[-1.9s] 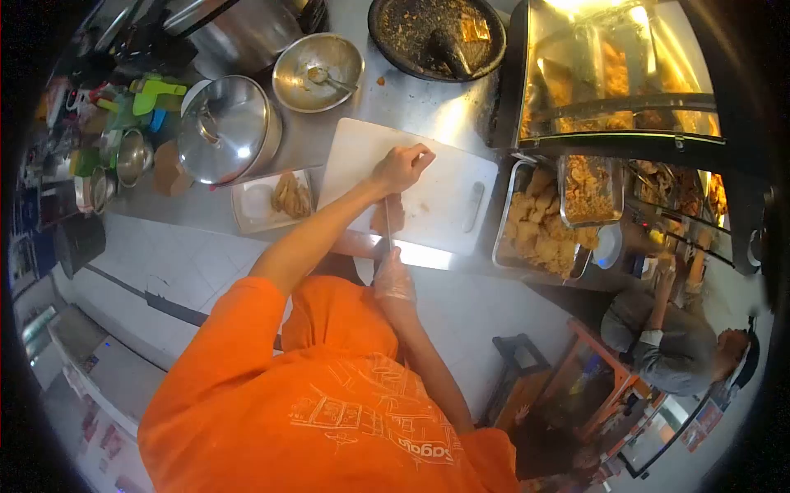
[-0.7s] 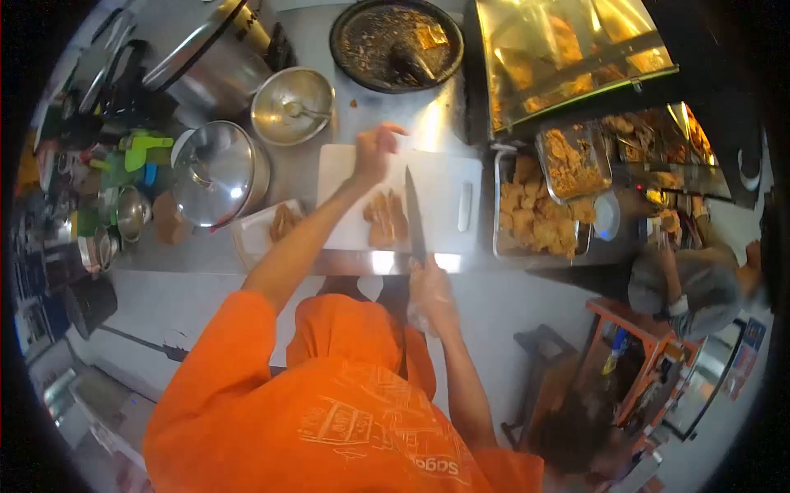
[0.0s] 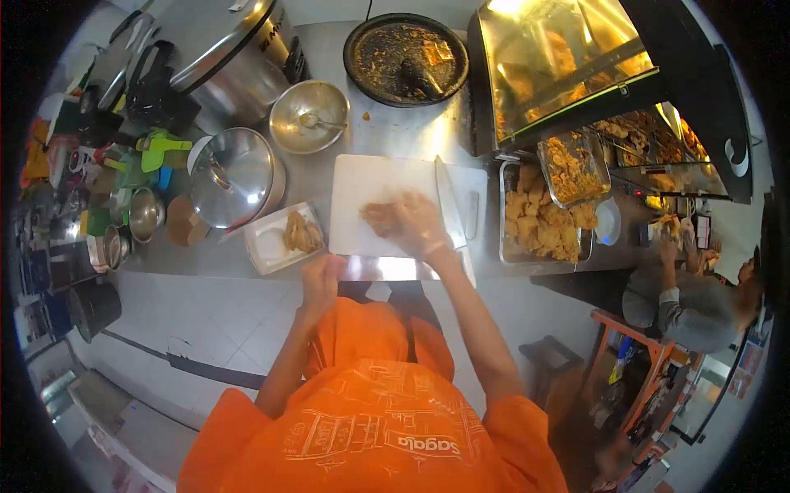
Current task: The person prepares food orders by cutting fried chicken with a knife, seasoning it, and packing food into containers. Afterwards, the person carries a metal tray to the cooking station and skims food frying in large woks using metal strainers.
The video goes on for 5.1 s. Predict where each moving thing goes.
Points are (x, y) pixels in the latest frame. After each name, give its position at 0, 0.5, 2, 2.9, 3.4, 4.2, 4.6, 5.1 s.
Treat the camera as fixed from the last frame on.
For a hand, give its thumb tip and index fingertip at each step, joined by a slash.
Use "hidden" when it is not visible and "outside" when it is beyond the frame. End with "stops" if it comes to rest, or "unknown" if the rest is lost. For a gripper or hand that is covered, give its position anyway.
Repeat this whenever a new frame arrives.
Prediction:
white-handled kitchen knife: (453, 219) (438, 224) (406, 229) (445, 219) (453, 218) stops
sliced fried chicken: (383, 218) (388, 220) (402, 217) (402, 217) (366, 211) (261, 184) (204, 228) (204, 228)
left hand: (335, 258)/(344, 267) (380, 242)/(376, 228) (442, 161)/(426, 173) (399, 178)/(392, 192) (269, 317)/(279, 330) (178, 234)/(163, 231) (167, 240)/(167, 233) (177, 248)/(183, 244)
right hand: (393, 222)/(397, 204) (438, 257)/(441, 249) (400, 253)/(405, 256) (443, 242)/(452, 243) (358, 224)/(363, 197) (209, 165)/(193, 169) (178, 229)/(172, 224) (373, 208)/(393, 190)

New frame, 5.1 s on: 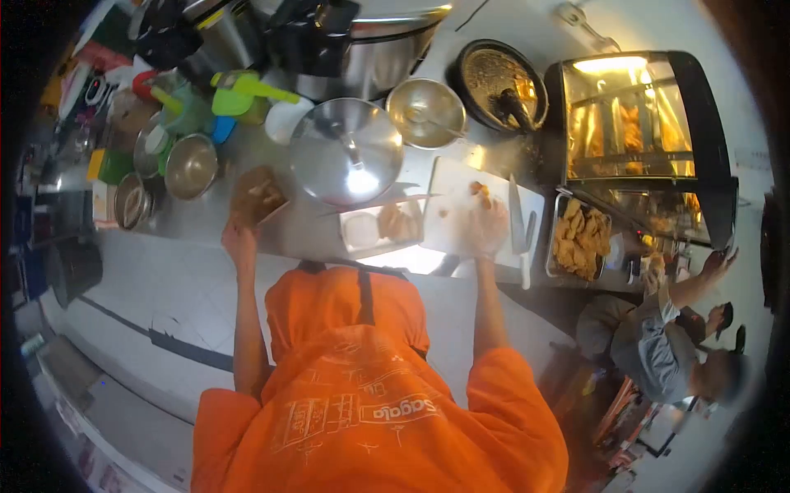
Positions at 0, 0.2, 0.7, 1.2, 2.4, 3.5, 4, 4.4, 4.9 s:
brown paper food box: (259, 196) (268, 202) (287, 197) (255, 198) stops
green plastic lid: (235, 95) (235, 95) (235, 95) (235, 95) (213, 137) hidden hidden hidden hidden
yellow-green seasoning tub: (252, 111) (252, 111) (252, 111) (252, 111) (252, 111) (243, 97) (220, 125) (206, 150) (197, 159)
lime-green spatula: (259, 89) (259, 89) (259, 89) (259, 89) (244, 87) (228, 107) (244, 133) (228, 170) (251, 216)
left hand: (242, 215)/(247, 211) (247, 216)/(253, 215) (259, 215)/(261, 216) (228, 206)/(232, 213) (210, 147)/(178, 113) (230, 107)/(204, 83) (211, 136)/(182, 108) (191, 171)/(160, 135) (186, 181)/(156, 144)
right hand: (474, 213)/(496, 202) (458, 204)/(489, 178) (478, 183)/(475, 184) (288, 194)/(289, 184) (227, 84)/(243, 78) (224, 111)/(219, 102) (240, 124)/(243, 131) (227, 182)/(254, 174) (253, 213)/(259, 205)

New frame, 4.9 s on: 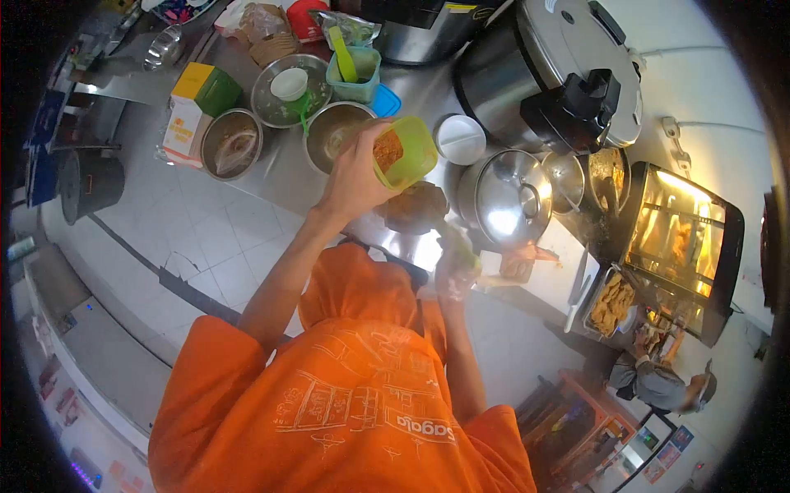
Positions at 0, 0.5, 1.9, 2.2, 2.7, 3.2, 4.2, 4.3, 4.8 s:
sliced fried chicken: (410, 207) (410, 207) (410, 207) (410, 207) (410, 207) (410, 207) (408, 200) (411, 209) (525, 315)
brown paper food box: (413, 207) (413, 207) (413, 207) (413, 207) (413, 207) (413, 207) (411, 208) (418, 215) (522, 322)
green plastic lid: hidden hidden (418, 153) (418, 153) (421, 154) (438, 148) (436, 99) stops
yellow-green seasoning tub: (404, 154) (418, 164) (437, 103) (432, 112) stops
lime-green spatula: (452, 240) (476, 246) (470, 247) (503, 173) (465, 112) (466, 118) (466, 118) (466, 118) hidden
left hand: (407, 183)/(389, 122) (418, 187)/(413, 134) (457, 130)/(420, 84) (414, 142)/(401, 126) (406, 155)/(412, 141) (428, 163)/(457, 109) (401, 197)/(387, 209) (398, 205)/(389, 215) (532, 335)/(517, 331)
right hand: (450, 237)/(453, 229) (471, 258)/(475, 243) (464, 245)/(467, 234) (502, 188)/(511, 185) (462, 123)/(475, 112) (459, 216)/(472, 198) (430, 231)/(434, 228) (426, 241)/(432, 233) (550, 349)/(547, 343)

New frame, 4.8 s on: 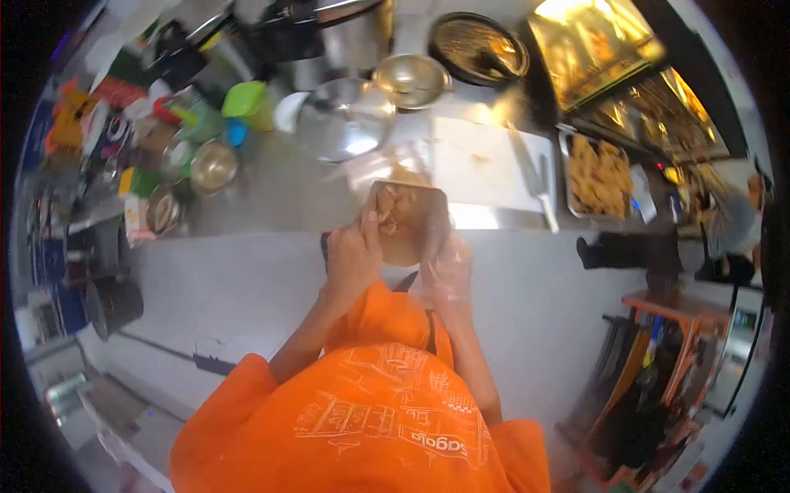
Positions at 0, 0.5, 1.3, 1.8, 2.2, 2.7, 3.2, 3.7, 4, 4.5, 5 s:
sliced fried chicken: (396, 210) (587, 233) (668, 206) hidden hidden hidden hidden hidden hidden hidden hidden
brown paper food box: (405, 222) (570, 234) (652, 210) (663, 201) (667, 201) stops
white takeaway box with food: (389, 173) (389, 173) (389, 173) (389, 173) (389, 173) (356, 186) (513, 198) (667, 197) (668, 187) stops
sliding glass warmer door: hidden hidden (614, 85) (614, 85) (614, 85) (614, 85) (614, 85) (614, 85) (614, 85) (638, 100) (687, 141)
left hand: (373, 214)/(373, 225) (578, 223)/(569, 224) (651, 196)/(647, 188) (585, 230)/(578, 224) (466, 209)/(449, 209) (340, 184)/(329, 187) (505, 191)/(487, 179) (663, 187)/(659, 182) (669, 195)/(667, 181) (643, 118)/(638, 105) (630, 163)/(628, 157)
right hand: (433, 226)/(434, 223) (594, 249)/(598, 243) (675, 220)/(667, 223) (667, 211)/(668, 213) (650, 225)/(646, 223) (629, 274)/(626, 275) (644, 246)/(638, 246) (670, 206)/(669, 207) (674, 213)/(670, 211) (674, 192)/(670, 189) (653, 62)/(650, 63)

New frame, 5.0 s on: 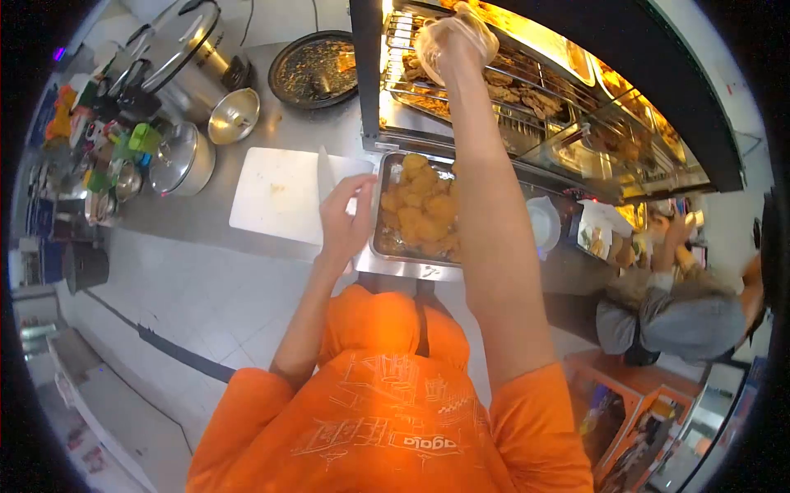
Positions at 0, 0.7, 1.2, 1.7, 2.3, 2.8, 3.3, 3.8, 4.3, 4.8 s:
steel tray with crumbs: (518, 37) (515, 70) (501, 95) (385, 238) (294, 232) (277, 203) (284, 200) stops
handful of fried chicken pieces: hidden (523, 81) (505, 91) (379, 244) (279, 233) (407, 225) (396, 230) hidden hidden hidden
small fried chicken piece: hidden (478, 35) (491, 30) (375, 164) (302, 180) (284, 167) (288, 170) (447, 193) (599, 231) (614, 225)
left hand: (365, 185)/(372, 176) (448, 113)/(425, 110) (507, 151)/(471, 134) (362, 338)/(339, 311) (266, 308)/(258, 289) (239, 252)/(239, 240) (236, 244)/(234, 240) (238, 266)/(249, 263) (283, 291)/(283, 291) (350, 274)/(345, 271)
right hand: (455, 7)/(454, 11) (574, 103)/(566, 111) (585, 140)/(582, 132) (424, 268)/(432, 232) (269, 244)/(263, 214) (375, 227)/(381, 200) (288, 180)/(291, 173) (448, 188)/(462, 178) (608, 230)/(614, 231) (525, 245)/(523, 238)

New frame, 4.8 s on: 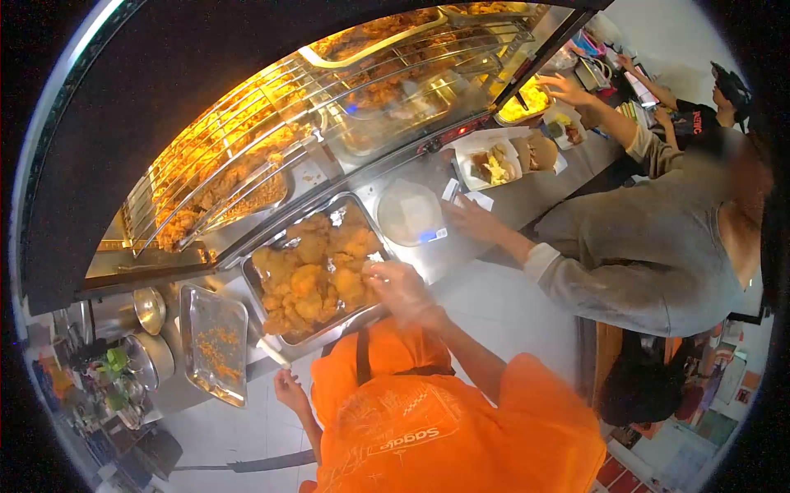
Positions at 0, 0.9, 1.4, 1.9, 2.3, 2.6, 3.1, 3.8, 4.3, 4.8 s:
steel tray full of fried chicken: (318, 270) (318, 270) (318, 270) (318, 270) (318, 272) (323, 270) (299, 323) (197, 295) (194, 248) (171, 190)
left hand: (286, 373)/(284, 370) (299, 417)/(297, 416) (265, 398)/(264, 395) (259, 400)/(262, 396) (262, 321)/(268, 317) (271, 315)/(274, 316) (272, 413)/(253, 396) (210, 422)/(192, 402) (211, 353)/(191, 339) (140, 276)/(139, 259)
right hand: (378, 275)/(375, 267) (489, 145)/(493, 136) (205, 328)/(203, 320) (178, 312)/(176, 300) (387, 246)/(399, 242) (378, 235)/(385, 238) (366, 250)/(379, 253) (233, 173)/(233, 156) (219, 129)/(227, 124) (203, 200)/(224, 212)

